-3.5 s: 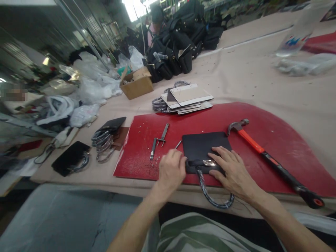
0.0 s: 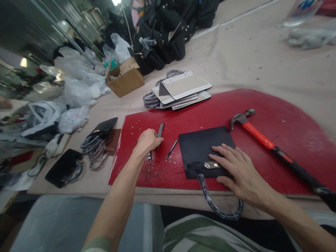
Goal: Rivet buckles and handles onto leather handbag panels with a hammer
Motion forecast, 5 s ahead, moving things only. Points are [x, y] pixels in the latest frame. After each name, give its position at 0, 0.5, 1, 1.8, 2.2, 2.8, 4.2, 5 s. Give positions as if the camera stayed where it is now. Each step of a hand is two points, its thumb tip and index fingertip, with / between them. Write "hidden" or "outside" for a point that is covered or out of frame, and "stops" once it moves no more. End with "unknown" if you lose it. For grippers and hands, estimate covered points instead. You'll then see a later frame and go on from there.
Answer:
red and black claw hammer: [275, 148] [275, 148] [275, 148] [275, 148] [275, 148] [275, 148] [294, 175] hidden
two-pronged metal punch: [159, 133] [162, 141] [174, 155] [176, 157] [179, 156] [182, 162] [193, 158] hidden
left hand: [162, 138]/[157, 140] [169, 142]/[164, 141] [183, 158]/[180, 154] [185, 162]/[182, 157] [186, 163]/[188, 157] [188, 167]/[190, 164] [192, 168]/[196, 165] [198, 171]/[201, 170]

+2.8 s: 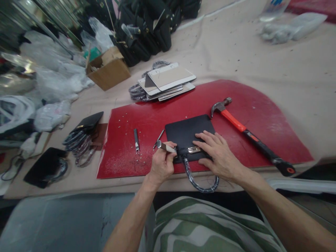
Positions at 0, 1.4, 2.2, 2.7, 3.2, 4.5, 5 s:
red and black claw hammer: [245, 132] [252, 148] hidden hidden [271, 131] stops
two-pronged metal punch: [167, 148] [175, 147] hidden hidden [171, 151] [187, 142] [186, 136]
left hand: [174, 152]/[175, 150] [177, 153]/[181, 150] [182, 155]/[184, 154] unknown

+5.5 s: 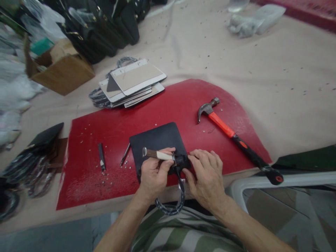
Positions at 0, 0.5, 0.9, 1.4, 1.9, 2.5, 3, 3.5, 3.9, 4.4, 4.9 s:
red and black claw hammer: [234, 136] [234, 136] [234, 136] [236, 139] [248, 157] [277, 204] hidden [262, 158] [229, 143] stops
two-pronged metal punch: [160, 155] [162, 154] [165, 155] [172, 154] [176, 149] [178, 150] [181, 148] [181, 149] [142, 142] [85, 160] [85, 168]
left hand: [170, 159]/[173, 155] [171, 158]/[174, 156] [173, 159]/[176, 158] [175, 160]/[179, 155] [177, 160]/[180, 157] [177, 160]/[181, 158] [178, 160]/[182, 158] [181, 160]/[182, 155] [150, 147]/[155, 145] [84, 168]/[84, 171] [145, 173]/[147, 169]
right hand: [187, 167]/[187, 158] [187, 167]/[187, 157] [196, 165]/[194, 155] [223, 136]/[227, 130] [231, 145]/[227, 149] unknown

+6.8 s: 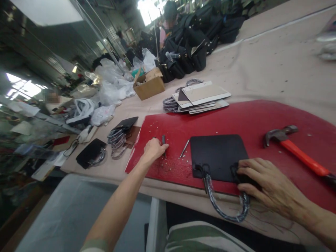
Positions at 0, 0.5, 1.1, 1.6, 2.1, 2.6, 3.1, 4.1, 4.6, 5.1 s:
red and black claw hammer: [324, 174] [324, 174] [324, 174] [324, 174] [324, 174] [333, 179] outside [315, 177] [302, 174] [302, 170]
flat dark metal punch: [164, 143] [164, 144] [205, 157] [207, 160] [209, 163] [217, 165] [217, 163] [215, 163] [214, 165] [208, 163]
left hand: [166, 145]/[161, 149] [168, 143]/[164, 144] [212, 161]/[205, 154] [211, 162]/[207, 158] [212, 168]/[213, 162] [216, 170]/[220, 166] [217, 169]/[221, 166] [217, 169]/[222, 166] [217, 171]/[221, 166] [213, 168]/[217, 166]
right hand: [239, 183]/[237, 175] [238, 180]/[237, 174] [238, 181]/[237, 175] [237, 181]/[237, 174] [238, 182]/[237, 174] [305, 171]/[307, 166] outside unknown

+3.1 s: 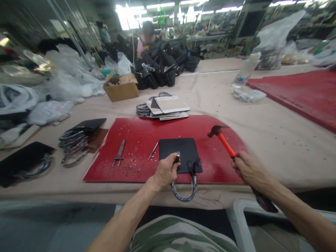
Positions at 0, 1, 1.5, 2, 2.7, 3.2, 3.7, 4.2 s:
red and black claw hammer: [237, 162] [227, 161] [222, 160] [222, 158] [222, 158] [222, 158] [223, 163] [225, 157]

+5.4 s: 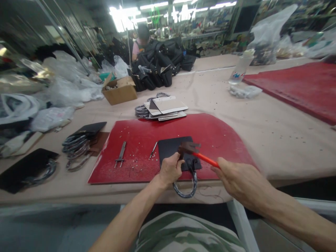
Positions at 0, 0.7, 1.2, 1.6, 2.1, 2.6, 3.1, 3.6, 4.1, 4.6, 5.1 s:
red and black claw hammer: [223, 169] [220, 159] [220, 159] [220, 159] [220, 159] [220, 159] [220, 159] [220, 163] [225, 153] [227, 159] [226, 159]
flat dark metal punch: [181, 157] [177, 153] [140, 144] [139, 147] [138, 150] stops
thin round hole punch: [154, 150] [154, 150] [154, 150] [154, 146] [171, 155] [176, 156] [177, 157] [176, 155] [178, 156] [180, 159] [180, 158]
left hand: [181, 161]/[184, 159] [179, 157]/[179, 156] [139, 147]/[137, 148] [153, 148]/[151, 151] [173, 152]/[168, 147] [175, 153]/[175, 154] [178, 159]/[181, 159] [177, 157]/[180, 158] [178, 159]/[181, 160] stops
right hand: [222, 161]/[232, 170] [195, 161]/[195, 152] [189, 164]/[187, 155] [189, 165]/[186, 155] [189, 165]/[186, 155] [189, 165]/[187, 156] [203, 158]/[202, 153] [212, 160]/[213, 159] [215, 150]/[222, 159] [218, 156]/[228, 167] [214, 159]/[222, 168]

